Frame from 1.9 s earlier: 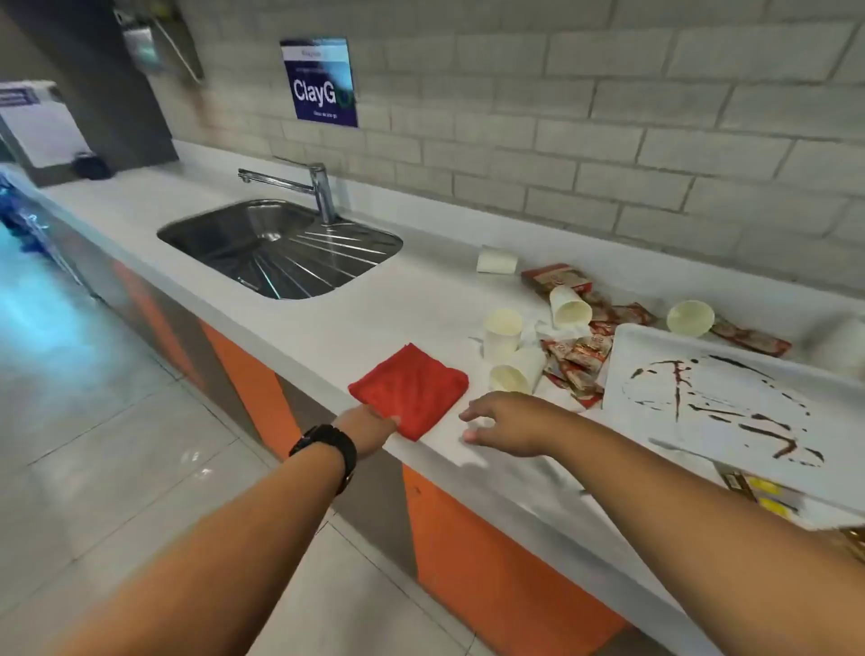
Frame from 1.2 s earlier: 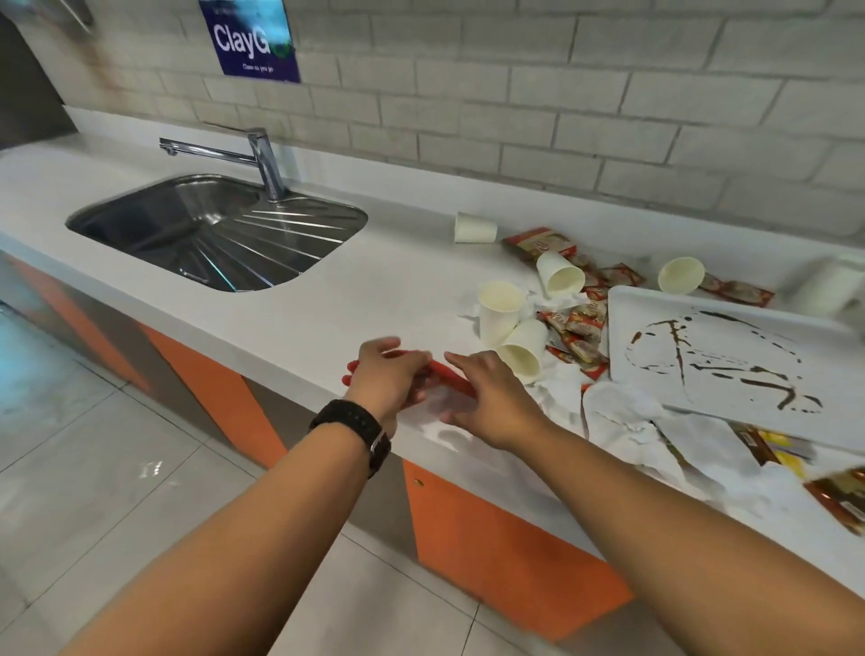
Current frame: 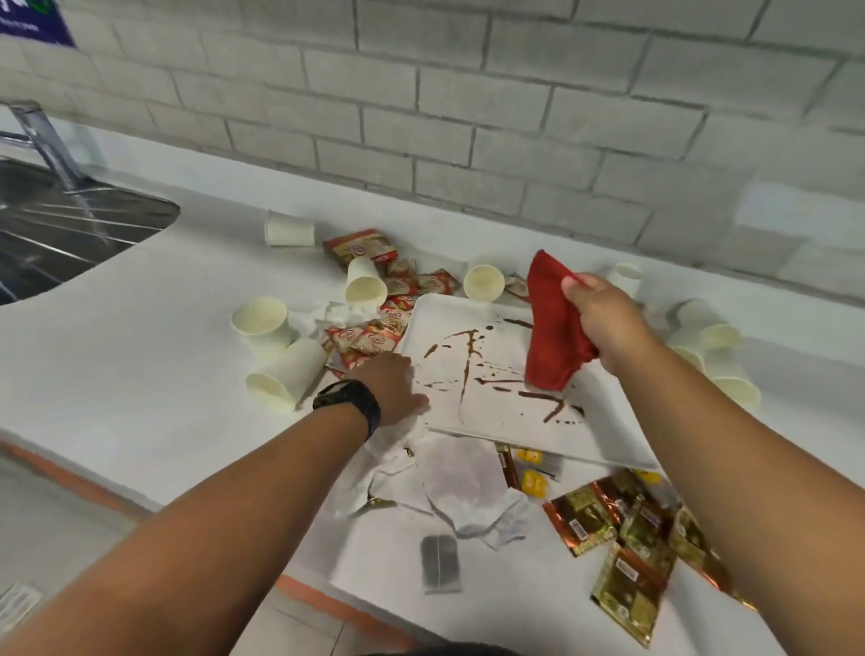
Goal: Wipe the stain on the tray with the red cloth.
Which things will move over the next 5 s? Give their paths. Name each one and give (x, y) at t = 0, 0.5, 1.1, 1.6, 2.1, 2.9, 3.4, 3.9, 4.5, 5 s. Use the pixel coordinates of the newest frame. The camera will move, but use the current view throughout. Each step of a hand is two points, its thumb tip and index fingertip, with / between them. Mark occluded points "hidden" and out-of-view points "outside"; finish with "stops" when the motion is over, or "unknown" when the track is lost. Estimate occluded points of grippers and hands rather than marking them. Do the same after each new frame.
red cloth: (554, 325) (489, 370) (494, 353) (499, 341) (522, 356) (485, 348) (526, 366) (525, 365) (526, 366) (540, 375)
left hand: (433, 399)/(409, 373) (437, 426)/(403, 351) (434, 414)/(406, 348) (435, 415)/(407, 345) (435, 416)/(408, 346) (433, 414)/(405, 345) (431, 414)/(405, 347) (448, 387)/(454, 335) stops
right hand: (562, 276)/(550, 285) (454, 378)/(462, 345) (451, 360)/(447, 337) (457, 341)/(457, 321) (483, 349)/(482, 329) (444, 343)/(444, 325) (494, 359)/(492, 339) (490, 361)/(485, 342) (495, 374)/(484, 358) (512, 388)/(503, 368)

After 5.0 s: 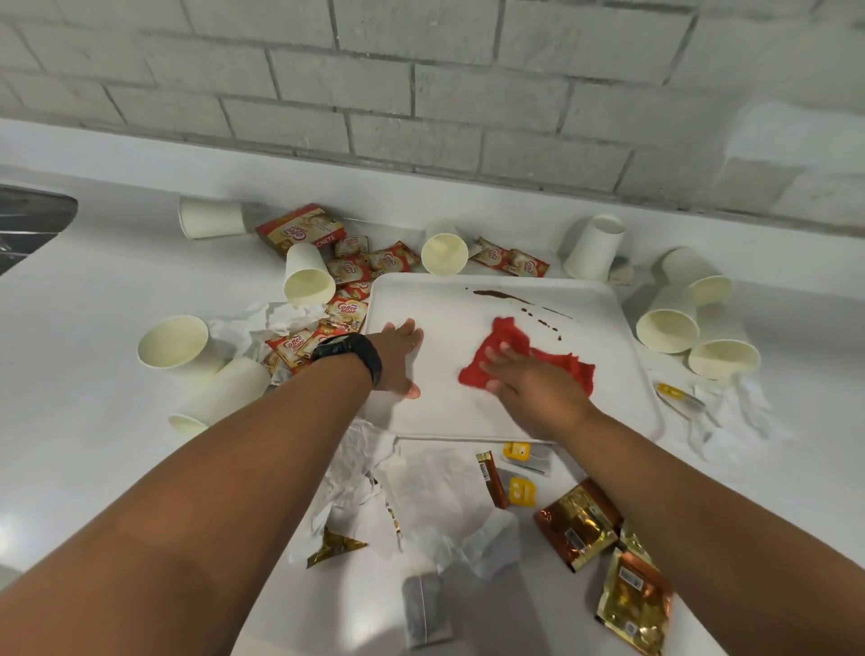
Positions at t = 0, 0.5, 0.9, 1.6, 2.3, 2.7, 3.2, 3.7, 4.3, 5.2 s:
red cloth: (520, 363) (574, 364) (590, 349) (574, 322) (572, 325) (508, 317) (494, 314) (555, 336) (516, 361) (595, 359)
left hand: (417, 390)/(419, 324) (467, 382)/(425, 320) (493, 399)/(443, 317) (493, 398)/(444, 315) (492, 397)/(444, 314) (482, 388)/(432, 305) (458, 398)/(411, 317) stops
right hand: (490, 380)/(478, 357) (537, 373)/(533, 344) (554, 329)/(556, 312) (535, 296)/(537, 290) (540, 304)/(533, 287) (485, 316)/(482, 292) (451, 301)/(458, 281) (525, 328)/(521, 300) (492, 366)/(477, 337) (582, 373)/(579, 323)

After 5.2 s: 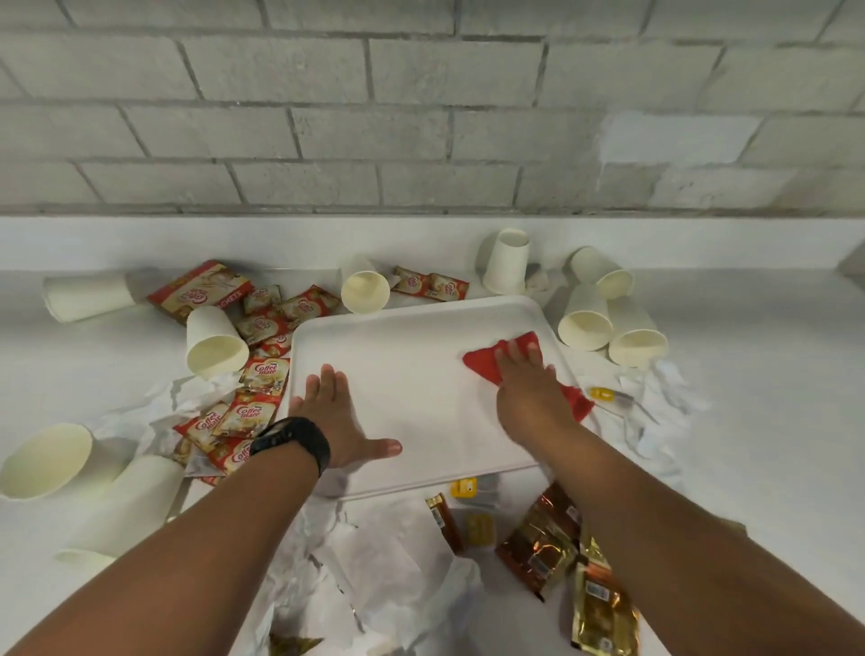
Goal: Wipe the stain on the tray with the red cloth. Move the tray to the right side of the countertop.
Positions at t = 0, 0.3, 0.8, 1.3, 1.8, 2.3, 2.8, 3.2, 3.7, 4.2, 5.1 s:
red cloth: (523, 372) (502, 331) (448, 396) (478, 367) (380, 389) (468, 418) (463, 387) (362, 444) (15, 643) (14, 587) outside
left hand: (399, 447)/(339, 368) (399, 446)/(339, 367) (398, 448)/(340, 367) (316, 482)/(311, 390) (312, 481)/(311, 390) (310, 481)/(307, 392) (415, 384)/(413, 380) (303, 450)/(308, 423) outside outside (277, 462)/(266, 420)
right hand: (514, 388)/(502, 339) (482, 344)/(479, 304) (445, 409)/(414, 382) (451, 372)/(450, 341) (353, 408)/(328, 380) (481, 448)/(449, 453) (484, 351)/(443, 351) (371, 427)/(354, 404) outside outside (374, 440)/(362, 438)

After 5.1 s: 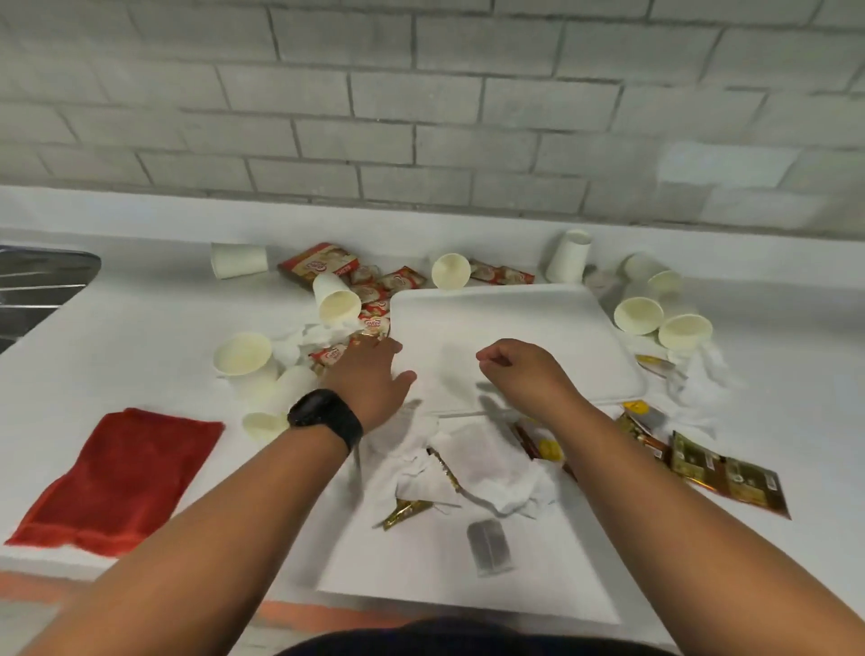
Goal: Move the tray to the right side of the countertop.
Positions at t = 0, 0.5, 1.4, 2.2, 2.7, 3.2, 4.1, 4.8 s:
white tray: (507, 342) (509, 348) (533, 349) (816, 364) outside outside (850, 327) (846, 325)
left hand: (412, 369)/(399, 345) (425, 369)/(402, 359) (400, 365)/(405, 387) (680, 362)/(660, 355) (845, 399)/(805, 388) (835, 428)/(780, 394) (778, 364)/(759, 364) (808, 403)/(774, 361)
right hand: (486, 359)/(474, 360) (605, 356)/(606, 348) (696, 374)/(690, 363) outside outside outside outside outside

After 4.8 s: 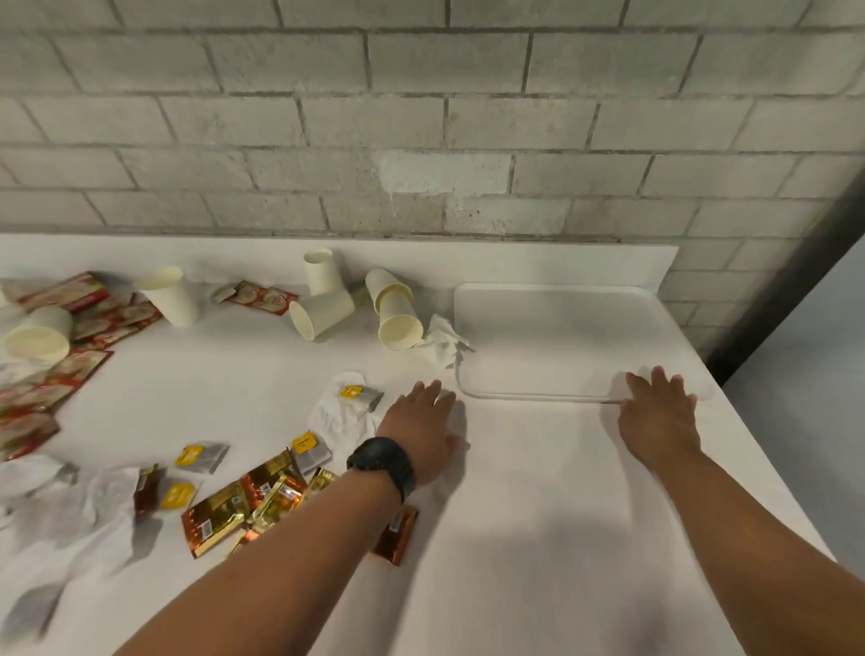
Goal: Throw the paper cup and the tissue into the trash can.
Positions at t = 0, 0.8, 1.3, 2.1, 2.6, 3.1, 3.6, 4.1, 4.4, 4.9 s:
white paper cup: (397, 319) (397, 319) (397, 319) (359, 322) (380, 350) (491, 478) outside outside outside outside
small crumpled white tissue: (441, 341) (441, 341) (427, 342) (419, 326) (452, 359) (600, 503) outside outside outside outside
left hand: (465, 430)/(452, 383) (368, 396)/(363, 387) (390, 360)/(392, 336) (355, 336)/(347, 312) (371, 353)/(378, 329) (481, 457)/(501, 429) outside outside outside outside
right hand: (631, 405)/(632, 380) (428, 384)/(444, 331) (431, 354)/(423, 340) (434, 310)/(423, 292) (470, 360)/(465, 339) (614, 519)/(618, 498) outside outside outside outside

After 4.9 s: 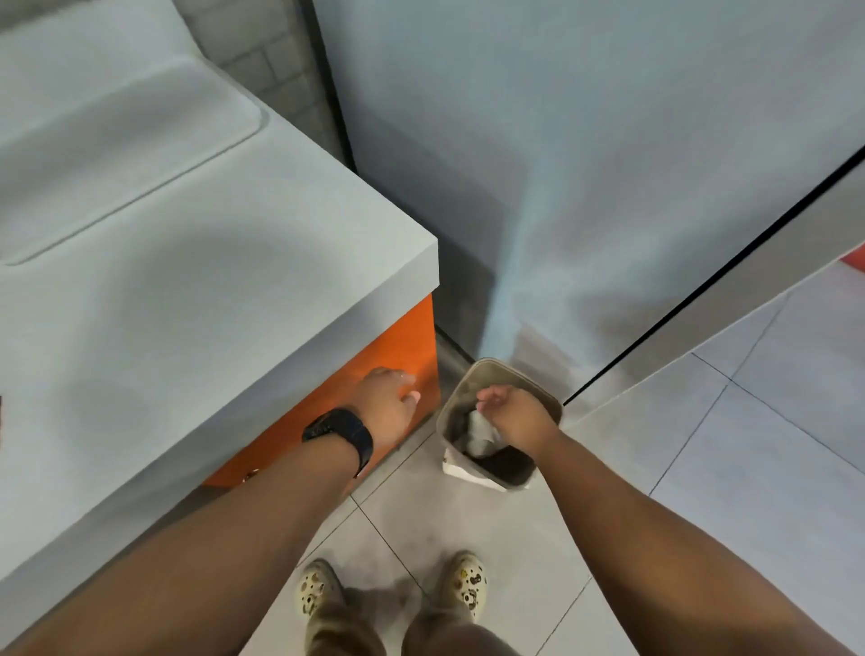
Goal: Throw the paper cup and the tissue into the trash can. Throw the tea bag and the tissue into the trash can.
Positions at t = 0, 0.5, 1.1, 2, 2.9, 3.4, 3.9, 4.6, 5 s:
white paper cup: (462, 442) (438, 480) hidden hidden hidden hidden hidden hidden hidden
white tissue with yellow-tagged tea bag: outside outside outside outside outside outside outside (309, 405) (495, 450)
tea bag with yellow tag: outside outside outside outside outside outside outside (152, 428) (424, 436)
left hand: (416, 391)/(413, 377) (285, 405)/(298, 405) outside outside outside outside outside (159, 437)/(177, 429) (431, 438)/(423, 461)
right hand: (481, 404)/(473, 398) (334, 393)/(339, 400) (30, 462)/(28, 476) outside outside outside outside (318, 435)/(336, 416) (530, 458)/(541, 446)

